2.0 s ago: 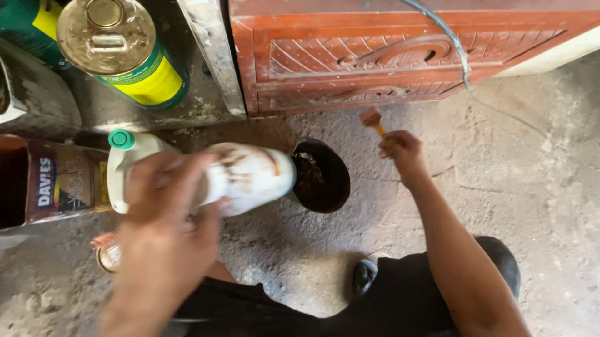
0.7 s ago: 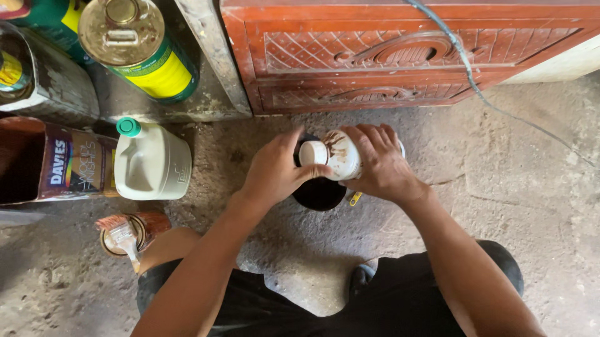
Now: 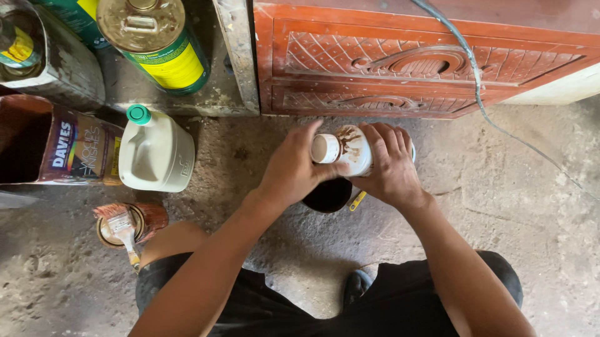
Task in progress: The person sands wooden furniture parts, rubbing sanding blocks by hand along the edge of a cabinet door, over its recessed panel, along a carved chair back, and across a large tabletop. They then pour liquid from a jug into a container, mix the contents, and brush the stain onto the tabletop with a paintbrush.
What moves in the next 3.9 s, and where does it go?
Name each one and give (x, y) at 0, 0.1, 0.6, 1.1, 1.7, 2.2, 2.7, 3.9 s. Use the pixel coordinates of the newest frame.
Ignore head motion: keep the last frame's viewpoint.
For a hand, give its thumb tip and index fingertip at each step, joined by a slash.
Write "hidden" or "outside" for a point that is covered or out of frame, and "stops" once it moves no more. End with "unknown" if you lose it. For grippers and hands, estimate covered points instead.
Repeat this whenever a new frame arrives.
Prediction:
white stained plastic bottle: (361, 151) (363, 150) (369, 154) (380, 178) (380, 191) (378, 179) (375, 167) (351, 158)
white bottle cap: (324, 148) (332, 146) (296, 129) (296, 136) (298, 145) (301, 147) (313, 152) (312, 150)
left hand: (342, 167)/(315, 140) (338, 172)/(332, 128) (312, 131)/(290, 132) (309, 144)/(285, 137) (309, 155)/(289, 139) (308, 159)/(301, 135) (322, 164)/(309, 144) (320, 155)/(296, 152)
right hand: (345, 173)/(364, 123) (347, 174)/(365, 122) (361, 178)/(369, 125) (372, 200)/(371, 146) (366, 205)/(372, 168) (373, 201)/(371, 152) (372, 194)/(368, 141) (348, 183)/(353, 125)

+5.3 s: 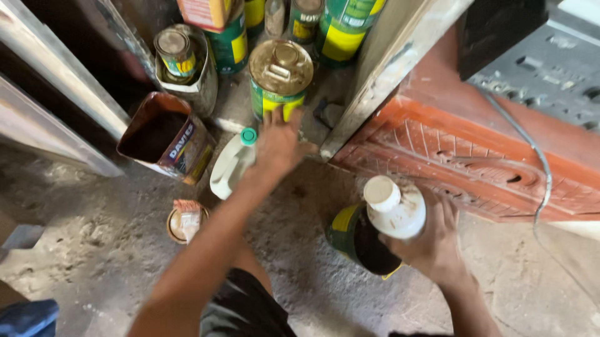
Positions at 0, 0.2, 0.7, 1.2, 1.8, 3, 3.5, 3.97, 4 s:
white stained plastic bottle: (398, 212) (402, 234) (426, 291) (412, 282) (391, 257) (376, 252) (400, 267) (381, 266) (376, 264)
white bottle cap: (382, 192) (386, 213) (410, 264) (398, 255) (376, 234) (361, 230) (388, 244) (369, 246) (365, 242)
green and yellow can with gold top: (280, 80) (281, 79) (276, 37) (259, 37) stops
white jug with green cap: (232, 166) (232, 166) (232, 166) (232, 166) (242, 148) (237, 87) stops
open rectangular Davies tin: (169, 139) (169, 139) (169, 139) (169, 139) (169, 139) (165, 149) outside hidden hidden
left hand: (313, 153)/(302, 112) (288, 102)/(290, 84) (306, 48)/(309, 34) (257, 52)/(253, 42) (243, 131)/(232, 135) (120, 181)/(114, 153) outside unknown
right hand: (386, 235)/(417, 186) (389, 257)/(425, 205) (408, 305)/(453, 264) (395, 302)/(439, 254) (376, 282)/(417, 231) (363, 275)/(396, 223) (382, 294)/(430, 244) (362, 293)/(397, 244) (359, 289)/(395, 239)

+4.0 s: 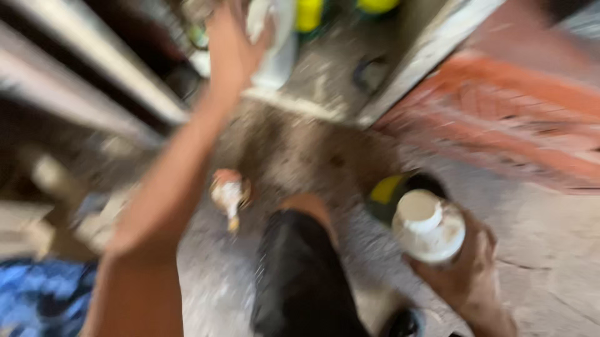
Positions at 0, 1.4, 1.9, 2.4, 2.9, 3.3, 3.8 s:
white stained plastic bottle: (429, 232) (406, 193) (360, 144) (331, 78) (331, 78) (331, 78) hidden
white bottle cap: (420, 210) (415, 173) (358, 107) (331, 50) (331, 50) hidden hidden
yellow-handled paintbrush: hidden hidden hidden (448, 238) (436, 240) outside hidden
open green and yellow mixing can: (398, 197) (398, 197) (398, 197) (398, 197) (395, 214) (508, 303) outside
left hand: (263, 66)/(228, 23) (293, 165)/(255, 121) (367, 157)/(343, 103) (349, 110)/(313, 72) (391, 237)/(395, 237) (481, 293)/(481, 250) outside
right hand: (409, 257)/(454, 207) (381, 215)/(438, 174) (388, 218)/(422, 169) (452, 233)/(462, 243) (434, 244)/(439, 248) outside unknown

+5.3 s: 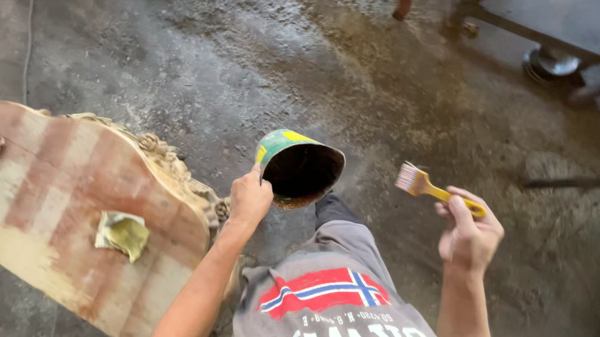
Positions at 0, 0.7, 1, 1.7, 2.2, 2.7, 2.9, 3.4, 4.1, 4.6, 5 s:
yellow-handled paintbrush: (433, 190) outside outside outside outside outside outside outside outside outside outside
open green and yellow mixing can: (300, 168) (234, 40) outside outside outside outside outside outside outside outside outside
left hand: (263, 183)/(259, 165) outside outside outside outside outside outside outside outside outside outside
right hand: (458, 202)/(457, 193) outside outside outside outside outside outside outside outside outside outside

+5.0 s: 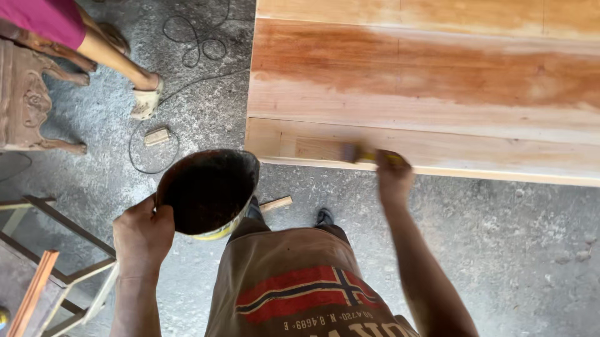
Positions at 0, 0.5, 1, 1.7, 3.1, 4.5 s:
yellow-handled paintbrush: (367, 155) (301, 148) (257, 169) (376, 165) (455, 159) (333, 165)
open green and yellow mixing can: (208, 193) (200, 218) (187, 226) (203, 216) (286, 201) (227, 195)
left hand: (159, 207)/(163, 208) (159, 237)/(160, 222) (151, 239)/(147, 225) (164, 225)/(162, 209) (248, 199)/(249, 191) (185, 204)/(185, 196)
right hand: (381, 154)/(382, 154) (308, 150)/(307, 146) (272, 178)/(267, 171) (383, 170)/(382, 167) (456, 163)/(448, 157) (330, 186)/(333, 174)

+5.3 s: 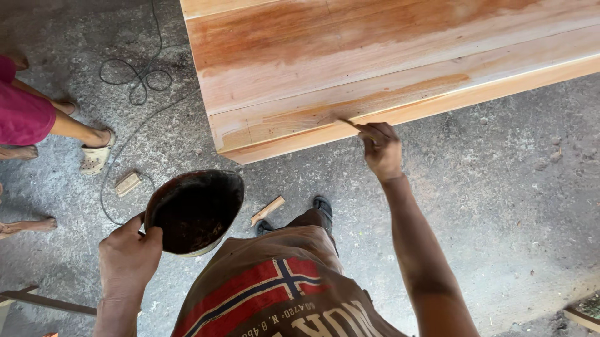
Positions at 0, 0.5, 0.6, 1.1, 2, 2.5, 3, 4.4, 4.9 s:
yellow-handled paintbrush: (352, 124) (296, 145) (266, 148) (243, 130) (248, 119) (319, 75) (223, 162) (326, 103) (290, 110)
open green and yellow mixing can: (194, 213) (198, 206) (197, 208) (184, 219) (187, 209) (190, 209) (205, 177) (231, 150) (201, 169)
left hand: (153, 231)/(153, 222) (157, 222)/(154, 216) (156, 225)/(154, 217) (147, 240)/(142, 232) (152, 233)/(145, 226) (153, 249)/(147, 239) (169, 196)/(162, 186) (182, 165)/(177, 157) (150, 201)/(147, 190)
right hand: (356, 129)/(348, 133) (310, 144)/(302, 140) (273, 146)/(269, 141) (250, 123)/(251, 122) (262, 111)/(262, 111) (324, 66)/(322, 68) (240, 159)/(228, 158) (343, 107)/(336, 105) (295, 122)/(291, 108)

